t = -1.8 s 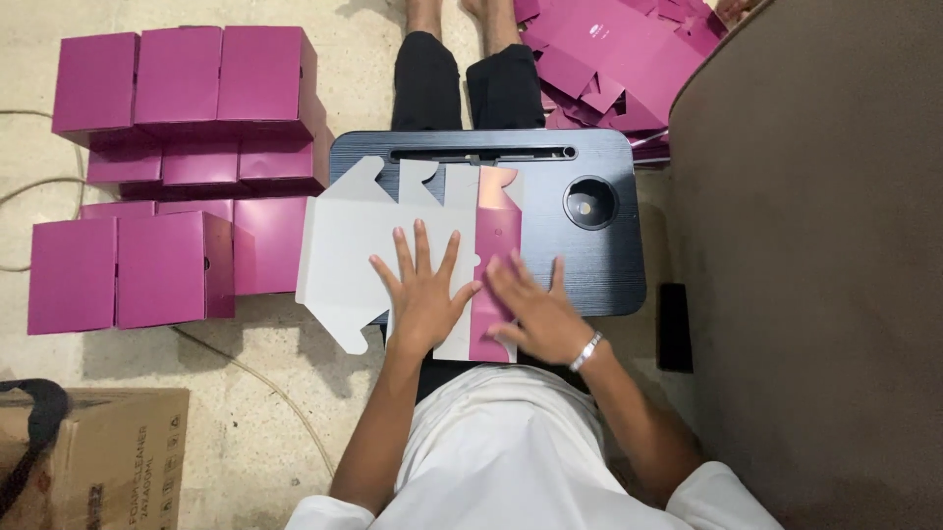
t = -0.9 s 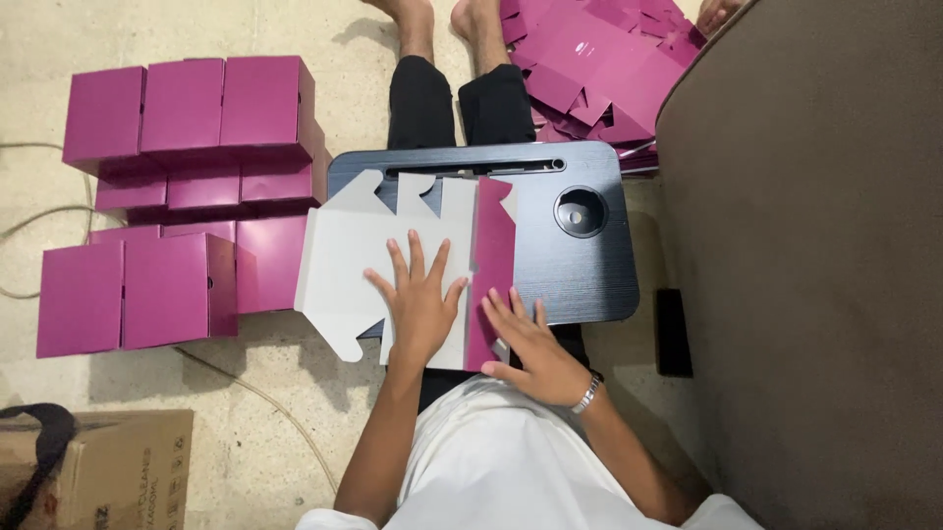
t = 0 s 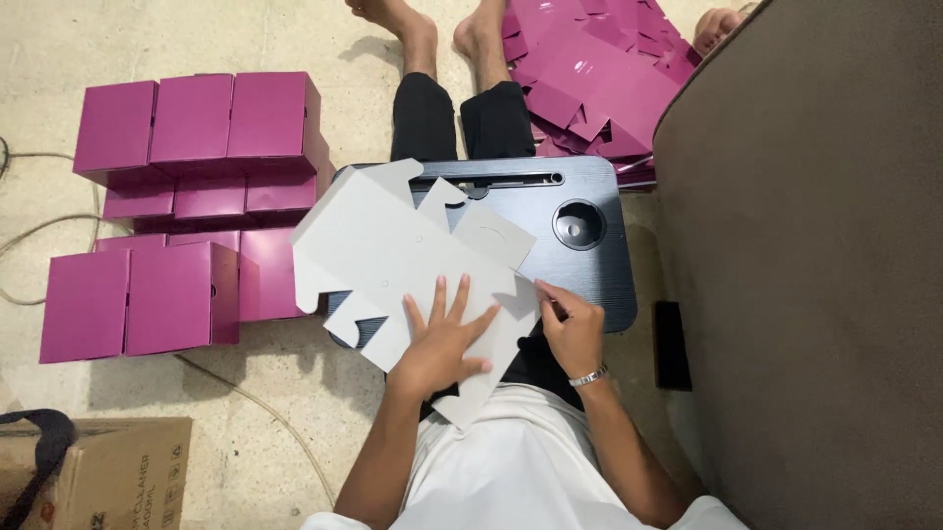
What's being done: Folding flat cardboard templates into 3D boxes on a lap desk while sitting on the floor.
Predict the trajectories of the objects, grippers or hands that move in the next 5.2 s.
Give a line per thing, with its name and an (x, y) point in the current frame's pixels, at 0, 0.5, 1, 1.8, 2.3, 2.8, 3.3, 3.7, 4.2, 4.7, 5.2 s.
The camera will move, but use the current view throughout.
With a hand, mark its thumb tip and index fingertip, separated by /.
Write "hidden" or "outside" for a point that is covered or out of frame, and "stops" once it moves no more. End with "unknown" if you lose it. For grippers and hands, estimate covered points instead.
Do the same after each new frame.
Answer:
pink and white cardboard box template: (420, 284) (445, 233) (455, 220) (456, 220) (481, 229) (481, 230) (473, 236) (450, 261) stops
left hand: (490, 367)/(495, 308) (498, 345)/(482, 303) (478, 306)/(463, 264) (480, 300)/(465, 261) (457, 331)/(462, 286) (456, 330)/(473, 298) (466, 322)/(476, 288) (466, 309)/(475, 279) (476, 308)/(477, 277) (481, 312)/(483, 281) (481, 313)/(483, 282)
right hand: (544, 300)/(535, 281) (543, 307)/(535, 289) (498, 325)/(500, 302) (497, 356)/(501, 334) (499, 343)/(502, 293) (489, 321)/(500, 277) (480, 328)/(487, 283) (470, 351)/(469, 311) (528, 325)/(533, 295) (498, 305)/(506, 266) (492, 311)/(508, 267)

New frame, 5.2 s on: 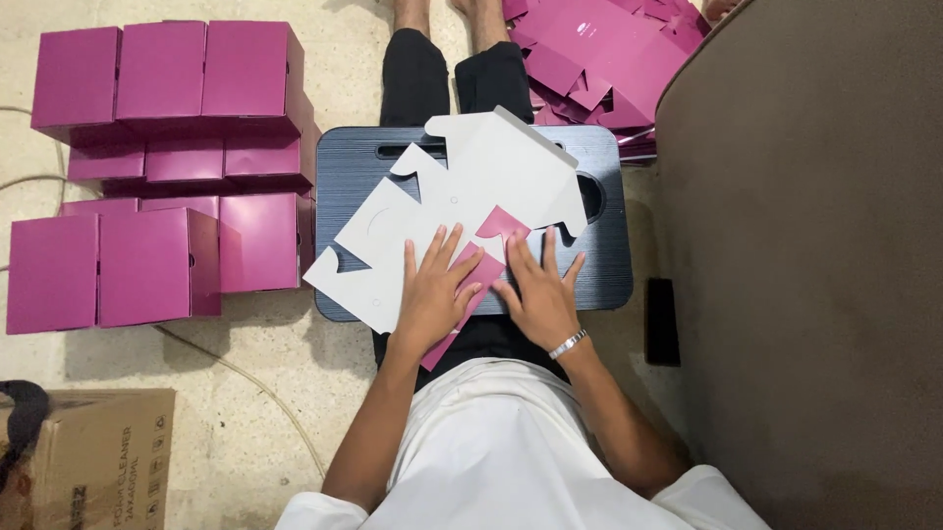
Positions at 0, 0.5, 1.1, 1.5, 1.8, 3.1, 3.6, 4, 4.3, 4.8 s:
pink and white cardboard box template: (449, 228) (437, 237) (428, 235) (430, 234) (427, 234) (419, 212) (424, 192) (440, 188) (453, 197) (452, 196)
left hand: (482, 285)/(484, 253) (446, 303)/(462, 273) (470, 277)/(468, 251) (474, 284)/(471, 256) (473, 285)/(471, 256) (488, 288)/(449, 248) (481, 279)/(435, 238) (455, 276)/(433, 235) (434, 277)/(430, 235) (438, 270)/(433, 227)
right hand: (493, 283)/(510, 238) (468, 330)/(471, 285) (526, 325)/(520, 303) (490, 290)/(498, 245) (515, 268)/(533, 226) (505, 308)/(534, 258) (494, 337)/(505, 299) (466, 364)/(470, 318) (491, 353)/(482, 322) (509, 308)/(536, 264)

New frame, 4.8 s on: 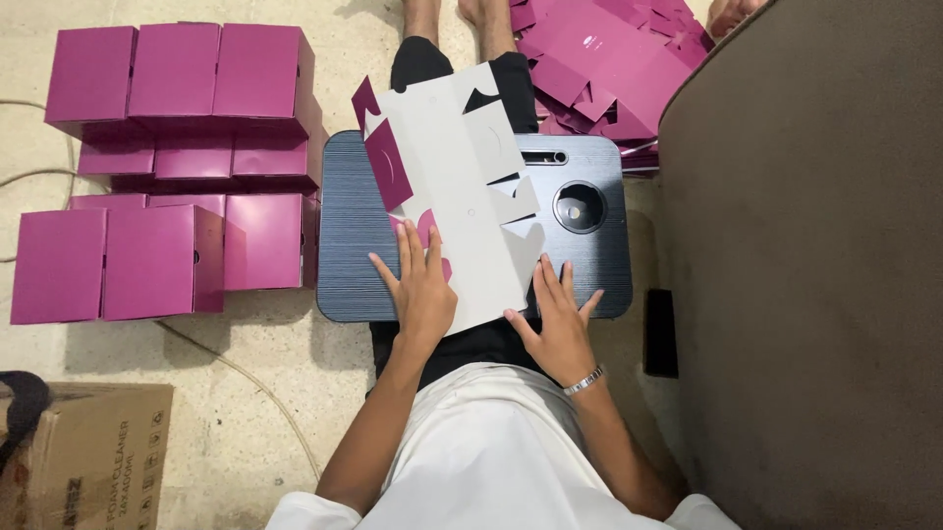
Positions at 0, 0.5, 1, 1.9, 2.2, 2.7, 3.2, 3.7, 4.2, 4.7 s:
pink and white cardboard box template: (452, 200) (455, 200) (480, 213) (480, 211) (479, 210) (487, 227) (484, 227) (485, 226) (453, 237) (440, 251)
left hand: (437, 272)/(433, 230) (445, 272)/(440, 231) (475, 272)/(453, 231) (472, 268)/(451, 231) (473, 270)/(450, 232) (474, 288)/(460, 244) (478, 283)/(468, 244) (479, 281)/(472, 247) (433, 279)/(431, 255) (435, 267)/(422, 243)
right hand: (506, 312)/(534, 268) (471, 339)/(488, 287) (458, 373)/(461, 307) (464, 330)/(478, 275) (493, 357)/(501, 301) (489, 332)/(500, 278) (472, 333)/(480, 281) (471, 315)/(492, 263) (438, 347)/(449, 286) (438, 374)/(433, 315)

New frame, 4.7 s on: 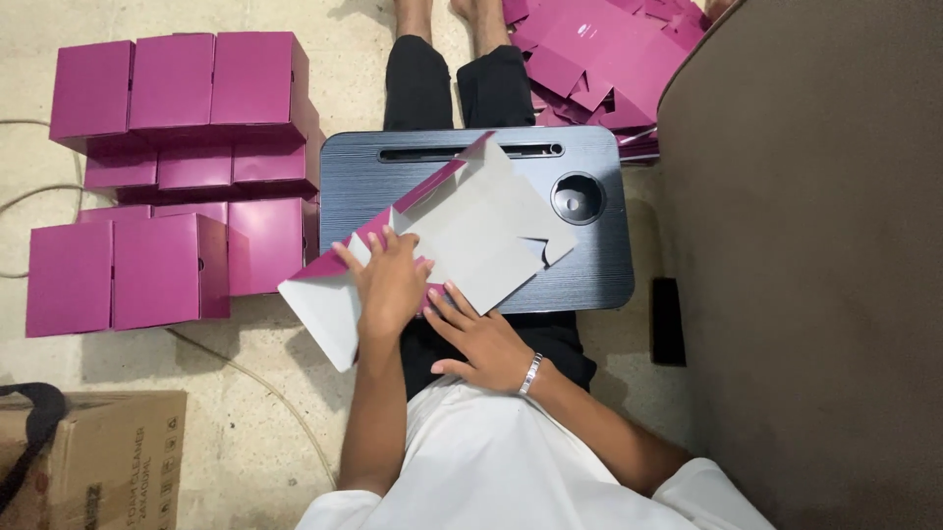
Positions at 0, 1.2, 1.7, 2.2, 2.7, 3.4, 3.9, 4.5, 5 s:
pink and white cardboard box template: (432, 247) (431, 238) (429, 240) (429, 242) (400, 235) (396, 234) (400, 234) (403, 229) (389, 233)
left hand: (428, 264)/(414, 240) (452, 254)/(435, 215) (452, 257)/(457, 235) (451, 258)/(457, 236) (441, 266)/(471, 235) (439, 264)/(465, 232) (439, 255)/(453, 222) (444, 257)/(396, 206) (457, 274)/(456, 239)
right hand: (434, 370)/(427, 312) (448, 327)/(453, 272) (474, 280)/(493, 230) (468, 282)/(486, 238) (488, 360)/(480, 314) (489, 279)/(510, 234) (506, 257)/(539, 220) (513, 257)/(525, 260) (469, 267)/(461, 255)

